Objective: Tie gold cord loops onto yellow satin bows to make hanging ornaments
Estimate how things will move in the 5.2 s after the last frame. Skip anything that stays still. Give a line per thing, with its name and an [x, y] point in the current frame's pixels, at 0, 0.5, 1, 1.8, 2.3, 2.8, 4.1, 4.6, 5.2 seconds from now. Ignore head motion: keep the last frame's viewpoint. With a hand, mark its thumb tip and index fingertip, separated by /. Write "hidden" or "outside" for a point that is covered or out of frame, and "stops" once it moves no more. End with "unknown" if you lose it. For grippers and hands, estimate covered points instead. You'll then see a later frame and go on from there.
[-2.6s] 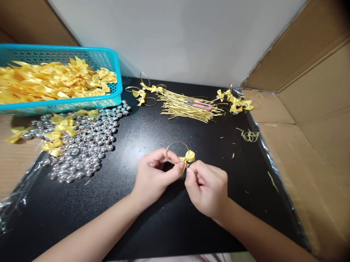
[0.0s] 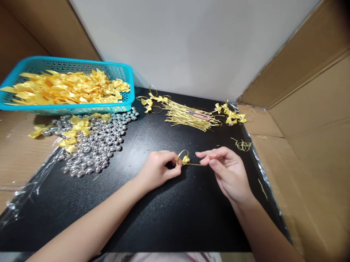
yellow satin bow: [185, 160] [183, 154] [180, 149] [178, 147] [179, 147] [184, 155] [182, 167] [181, 152] [180, 151]
left hand: [179, 165]/[179, 169] [177, 159]/[176, 162] [174, 155]/[174, 158] [172, 153]/[173, 156] [172, 153]/[173, 156] [178, 159]/[177, 162] [183, 163]/[181, 161] [175, 154]/[173, 152] [174, 153]/[173, 153]
right hand: [208, 160]/[212, 159] [217, 165]/[219, 164] [231, 171]/[236, 166] [259, 218]/[251, 206] [264, 228]/[256, 213] [218, 150]/[220, 152] [187, 166]/[185, 167] [246, 144]/[253, 155] [294, 154]/[311, 161]

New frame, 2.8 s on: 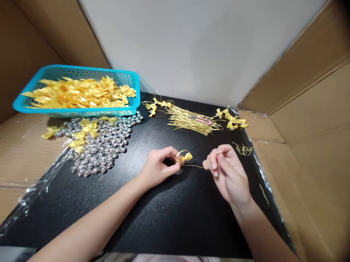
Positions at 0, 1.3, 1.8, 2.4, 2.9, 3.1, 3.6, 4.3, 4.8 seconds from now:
yellow satin bow: [186, 158] [184, 169] [183, 155] [183, 154] [188, 159] [188, 162] [190, 166] [188, 166] [186, 168]
gold cord loop: [186, 162] [188, 160] [190, 165] [191, 160] [182, 160] [187, 154] [186, 153] stops
left hand: [180, 162]/[180, 164] [186, 165]/[183, 164] [177, 157]/[176, 155] [177, 156]/[175, 155] [184, 161]/[184, 160] [188, 167]/[187, 163] [188, 163]/[185, 166] [187, 161]/[182, 167] [189, 162]/[185, 170]
right hand: [218, 153]/[221, 156] [189, 169]/[187, 169] [246, 148]/[253, 159] [290, 158]/[306, 165] [199, 162]/[212, 165] [194, 162]/[205, 166] [205, 159]/[213, 164] [200, 158]/[201, 156] [191, 164]/[191, 167]

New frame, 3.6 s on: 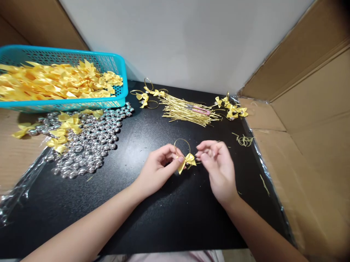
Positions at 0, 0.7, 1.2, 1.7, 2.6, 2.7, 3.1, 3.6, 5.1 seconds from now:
yellow satin bow: [188, 162] [186, 162] [183, 164] [180, 166] [182, 169] [182, 169] [182, 170] [182, 169] [181, 167]
gold cord loop: [183, 148] [181, 148] [180, 148] [181, 153] [178, 156] [179, 158] [175, 156] [175, 155] [180, 151]
left hand: [186, 158]/[182, 162] [184, 157]/[179, 163] [186, 158]/[182, 166] [191, 173]/[181, 168] [183, 165]/[180, 170] [186, 167]/[180, 172] [186, 165]/[179, 173] [183, 162]/[177, 171] [183, 161]/[182, 168]
right hand: [204, 153]/[213, 158] [199, 153]/[200, 149] [189, 159]/[189, 162] [188, 161]/[188, 164] [187, 163]/[187, 165] [187, 163]/[187, 165] [188, 163]/[186, 166] [189, 165]/[188, 165] [190, 160]/[188, 163]

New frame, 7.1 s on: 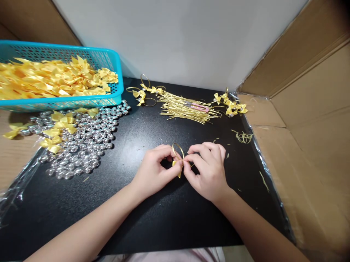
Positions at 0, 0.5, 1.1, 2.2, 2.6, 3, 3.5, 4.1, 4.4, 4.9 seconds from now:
yellow satin bow: [178, 166] [178, 165] [185, 162] [185, 171] [183, 172] [184, 172] [183, 172] [181, 168] [177, 163] [176, 163]

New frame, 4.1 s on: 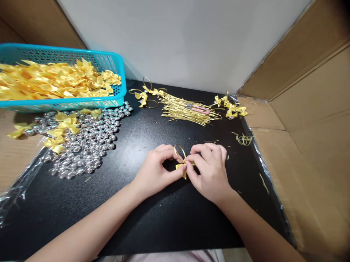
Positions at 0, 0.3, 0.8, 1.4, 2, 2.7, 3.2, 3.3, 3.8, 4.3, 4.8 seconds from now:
yellow satin bow: [182, 169] [177, 164] [177, 164] [178, 163] [176, 163] [181, 165] [177, 166] stops

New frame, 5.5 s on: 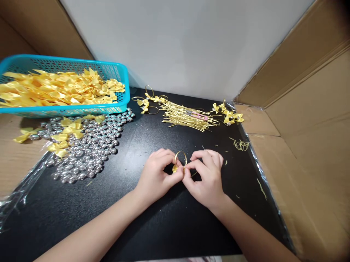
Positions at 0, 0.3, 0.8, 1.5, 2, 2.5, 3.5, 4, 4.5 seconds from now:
yellow satin bow: [177, 168] [182, 167] [181, 168] [184, 169] [183, 169] [181, 169] [182, 165] [182, 169] [182, 165]
right hand: [188, 166]/[188, 171] [188, 165]/[186, 164] [188, 165]/[188, 172] [187, 166]/[189, 174] [188, 167]/[188, 173] [187, 165]/[186, 170] [189, 164]/[185, 165] [187, 164]/[184, 168] [187, 167]/[185, 164]

